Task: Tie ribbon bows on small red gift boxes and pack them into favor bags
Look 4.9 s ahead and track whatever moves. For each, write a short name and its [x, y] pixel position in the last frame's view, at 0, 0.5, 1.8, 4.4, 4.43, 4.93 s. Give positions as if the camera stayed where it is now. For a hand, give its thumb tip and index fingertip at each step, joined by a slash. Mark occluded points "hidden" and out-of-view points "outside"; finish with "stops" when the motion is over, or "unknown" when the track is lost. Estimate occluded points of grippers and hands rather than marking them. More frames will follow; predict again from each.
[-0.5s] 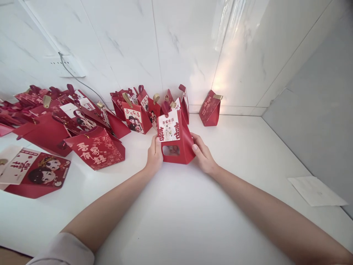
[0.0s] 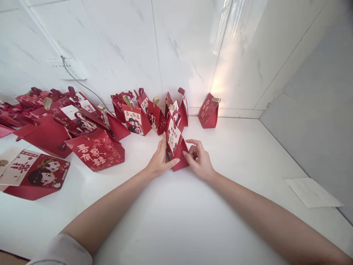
red gift box with clear window, white wedding card and ribbon loop: [176, 143] [176, 154] [181, 144] [165, 142] [165, 141] [176, 136]
left hand: [178, 160]/[165, 132] [160, 152]/[177, 150] [172, 150]/[172, 139] [158, 135]/[170, 139] [159, 135]/[170, 139] [149, 152]/[164, 137]
right hand: [185, 152]/[186, 142] [186, 149]/[181, 140] [193, 141]/[186, 136] [181, 160]/[175, 142] [181, 159]/[176, 142] [193, 156]/[194, 137]

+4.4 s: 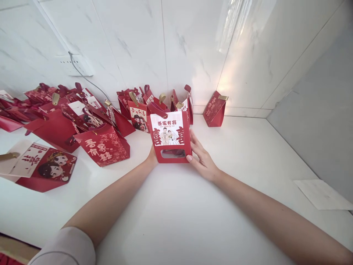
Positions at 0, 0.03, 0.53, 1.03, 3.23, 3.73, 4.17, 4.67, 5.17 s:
red gift box with clear window, white wedding card and ribbon loop: [171, 138] [171, 138] [183, 132] [181, 138] [201, 152] [200, 150] [196, 145] [186, 137] [182, 131]
left hand: [164, 131]/[176, 136] [165, 131]/[176, 135] [155, 147]/[170, 134] [166, 153]/[171, 137] [169, 141]/[181, 140] [169, 144]/[175, 134] [166, 147]/[169, 132] [169, 140]/[173, 131] [172, 143]/[171, 131]
right hand: [187, 157]/[182, 138] [188, 156]/[182, 138] [200, 153]/[202, 133] [198, 158]/[198, 138] unknown

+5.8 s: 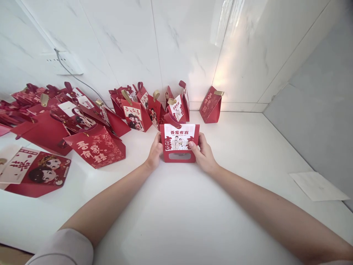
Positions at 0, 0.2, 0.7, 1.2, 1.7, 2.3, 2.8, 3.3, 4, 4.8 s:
red gift box with clear window, white wedding card and ribbon loop: [179, 143] [178, 143] [180, 144] [181, 145] [178, 152] [175, 158] [174, 160] stops
left hand: [164, 143]/[168, 132] [172, 145]/[168, 133] [174, 146]/[170, 132] [175, 147]/[172, 134] [173, 141]/[173, 128] [177, 146]/[176, 144] [178, 150]/[178, 148] [176, 145]/[178, 148] [175, 145]/[175, 150] [173, 147]/[166, 153]
right hand: [190, 143]/[190, 134] [187, 144]/[189, 135] [172, 128]/[176, 126] [182, 120]/[182, 128] [183, 130]/[175, 134] [187, 135]/[181, 137] [179, 141]/[167, 112] [180, 140]/[171, 110] [182, 138]/[174, 113] [181, 150]/[184, 150]

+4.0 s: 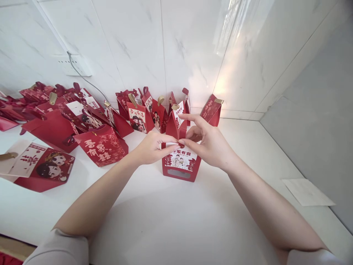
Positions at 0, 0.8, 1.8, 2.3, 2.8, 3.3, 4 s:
red gift box with clear window, white wedding card and ribbon loop: [181, 161] [180, 161] [179, 163] [177, 165] [177, 163] [168, 159] [174, 161]
left hand: [179, 147]/[178, 151] [177, 148]/[170, 153] [175, 150]/[171, 154] [175, 153]/[174, 155] [171, 155]/[172, 152] [163, 135]/[167, 131] [178, 148]/[173, 151]
right hand: [185, 141]/[179, 118] [184, 151]/[187, 152] unknown

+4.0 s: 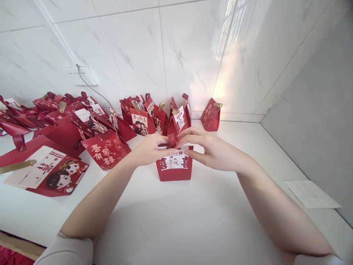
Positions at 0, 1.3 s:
right hand: [188, 151]/[178, 151] [176, 146]/[180, 146]

